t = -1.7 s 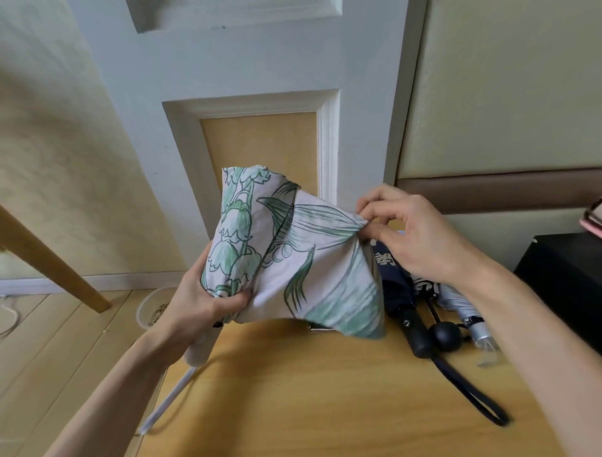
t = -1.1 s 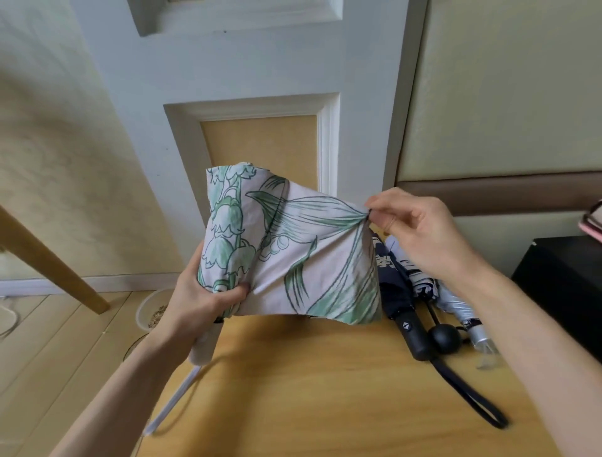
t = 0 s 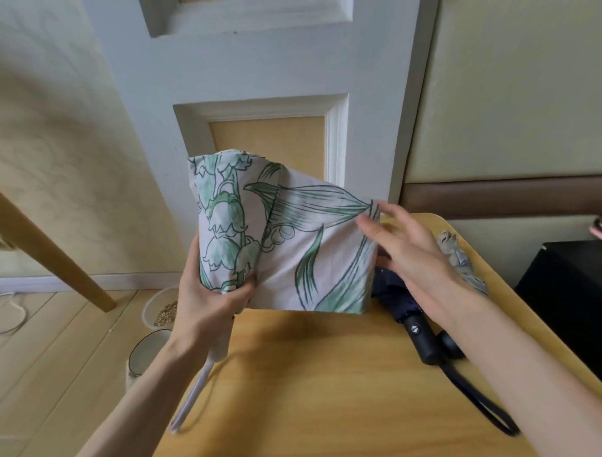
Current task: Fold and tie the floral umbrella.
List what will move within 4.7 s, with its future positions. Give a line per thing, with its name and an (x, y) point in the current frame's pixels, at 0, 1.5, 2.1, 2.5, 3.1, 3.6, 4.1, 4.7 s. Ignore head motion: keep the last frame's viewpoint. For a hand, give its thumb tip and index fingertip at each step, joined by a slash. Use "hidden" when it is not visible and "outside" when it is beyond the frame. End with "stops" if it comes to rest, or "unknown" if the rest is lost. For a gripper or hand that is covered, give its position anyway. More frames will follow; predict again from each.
white and green floral umbrella: (252, 236) (267, 245) (285, 257) (283, 283) (270, 275) (273, 260) (279, 252) (271, 257)
left hand: (253, 283)/(224, 228) (268, 289)/(242, 239) (295, 311)/(281, 249) (305, 311)/(298, 292) (283, 300)/(275, 271) (261, 277)/(273, 265) (295, 287)/(249, 215) (308, 297)/(220, 221)
right hand: (361, 222)/(362, 209) (377, 210)/(368, 225) (339, 176)/(343, 175) (251, 192)/(243, 193) (257, 187)/(271, 189) (266, 200)/(281, 190) (264, 187)/(286, 186) (264, 170)/(288, 195)

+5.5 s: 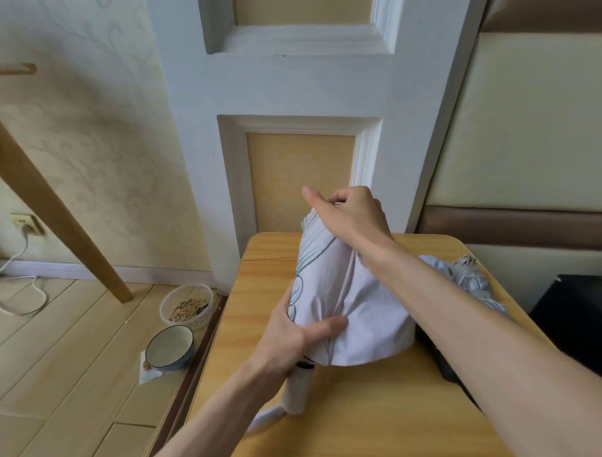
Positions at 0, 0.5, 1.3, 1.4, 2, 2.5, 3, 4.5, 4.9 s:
white and green floral umbrella: (331, 292) (312, 274) (315, 267) (312, 264) (315, 274) (313, 270) (318, 277) (313, 282) (307, 274)
left hand: (352, 330)/(329, 287) (323, 304)/(310, 294) (318, 308)/(307, 294) (319, 306)/(303, 285) (321, 320)/(306, 281) (302, 311)/(295, 279) (318, 322)/(306, 281) (306, 303)/(291, 278) (311, 313)/(294, 277)
right hand: (307, 189)/(323, 219) (350, 249)/(342, 242) (390, 244)/(387, 234) (390, 241)/(385, 231) (353, 276)/(346, 238) (397, 243)/(396, 244) (366, 269)/(361, 241) (400, 256)/(384, 265) (380, 262)/(391, 253)

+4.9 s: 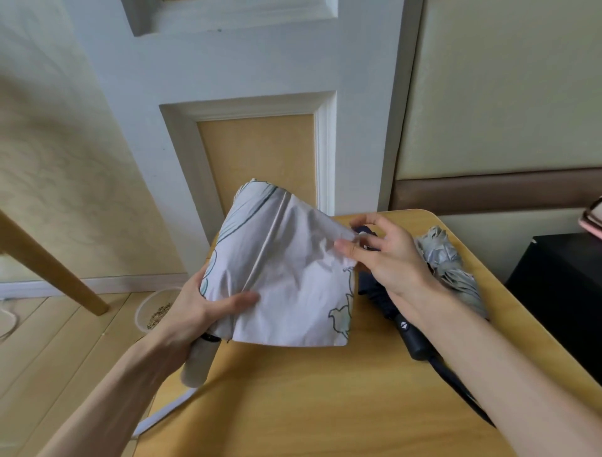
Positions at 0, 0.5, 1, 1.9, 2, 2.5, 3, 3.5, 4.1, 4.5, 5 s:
white and green floral umbrella: (259, 266) (256, 256) (246, 252) (276, 272) (273, 274) (263, 275) (229, 242) (255, 250) (261, 273) (258, 264) (287, 274)
left hand: (263, 307)/(248, 270) (260, 290)/(244, 260) (258, 287)/(236, 266) (273, 300)/(251, 258) (269, 299)/(253, 259) (251, 266)/(265, 268) (244, 269)/(206, 240) (264, 282)/(226, 240) (280, 305)/(267, 310) (269, 310)/(267, 280) (268, 284)/(232, 239)
right hand: (336, 244)/(348, 233) (333, 235)/(346, 248) (330, 239)/(329, 236) (351, 214)/(347, 198) (355, 217)/(339, 206) (319, 216)/(312, 207) (310, 248)/(318, 249) (320, 210)/(326, 200) (240, 213)/(230, 190) (247, 186)/(262, 184) (287, 197)/(308, 214)

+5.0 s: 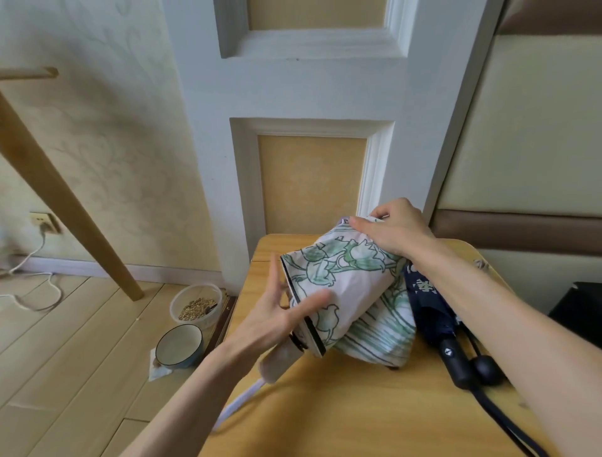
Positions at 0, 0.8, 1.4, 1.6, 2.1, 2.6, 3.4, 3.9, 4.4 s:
white and green floral umbrella: (343, 287) (307, 263) (322, 272) (327, 277) (336, 289) (319, 273) (301, 265) (295, 258) (318, 269)
left hand: (335, 295)/(294, 248) (312, 297)/(300, 274) (333, 310)/(311, 281) (327, 314)/(317, 285) (333, 331)/(326, 302) (311, 310)/(306, 286) (314, 291)/(300, 278) (304, 289)/(289, 275) (328, 304)/(307, 279)
right hand: (348, 216)/(364, 234) (328, 245)/(335, 209) (384, 257)/(367, 261) (372, 272)/(359, 247) (366, 271)/(367, 259) (409, 249)/(413, 252) (374, 278)/(378, 276) (412, 269)/(408, 258) (383, 256)/(374, 249)

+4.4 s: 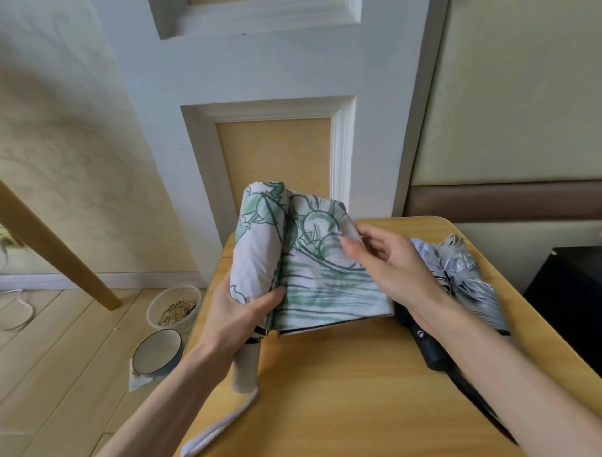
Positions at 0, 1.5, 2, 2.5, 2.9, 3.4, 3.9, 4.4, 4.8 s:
white and green floral umbrella: (275, 259) (286, 274) (279, 271) (263, 254) (265, 254) (255, 244) (279, 258) (319, 293) (298, 290)
left hand: (290, 296)/(268, 271) (274, 309)/(269, 271) (269, 310)/(264, 274) (263, 297)/(253, 265) (275, 296)/(253, 261) (271, 284)/(245, 256) (282, 296)/(257, 252) (334, 343)/(320, 278) (316, 320)/(315, 301)
right hand: (342, 239)/(333, 233) (359, 261)/(363, 255) (353, 247)/(364, 266) (368, 225)/(364, 217) (358, 223)/(362, 224) (335, 258)/(334, 251) (369, 222)/(365, 225) (338, 211)/(327, 210) (283, 223)/(278, 197)

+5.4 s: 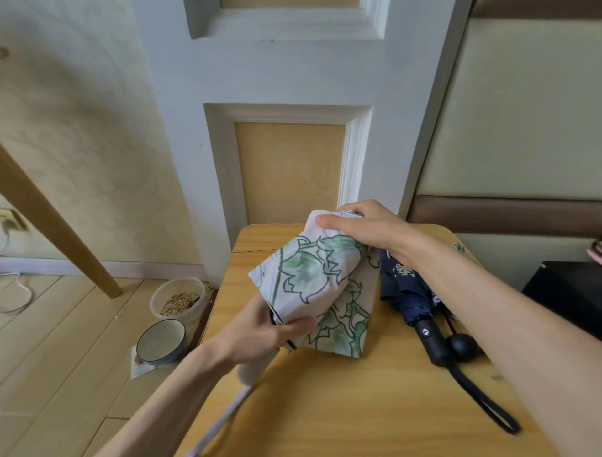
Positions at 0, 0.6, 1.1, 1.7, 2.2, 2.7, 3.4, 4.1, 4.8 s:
white and green floral umbrella: (315, 283) (325, 273) (323, 265) (311, 260) (305, 257) (286, 251) (292, 245) (292, 248) (300, 250)
left hand: (309, 323)/(313, 282) (336, 311)/(302, 237) (333, 300)/(313, 271) (303, 305)/(293, 280) (301, 295)/(297, 277) (292, 279)/(287, 267) (305, 287)/(283, 265) (297, 289)/(275, 262) (295, 293)/(282, 254)
right hand: (317, 217)/(324, 223) (330, 207)/(340, 223) (334, 182)/(333, 193) (372, 238)/(371, 244) (376, 246)/(371, 220) (344, 264)/(353, 239) (397, 261)/(395, 238) (362, 239)/(357, 229) (381, 234)/(390, 230)

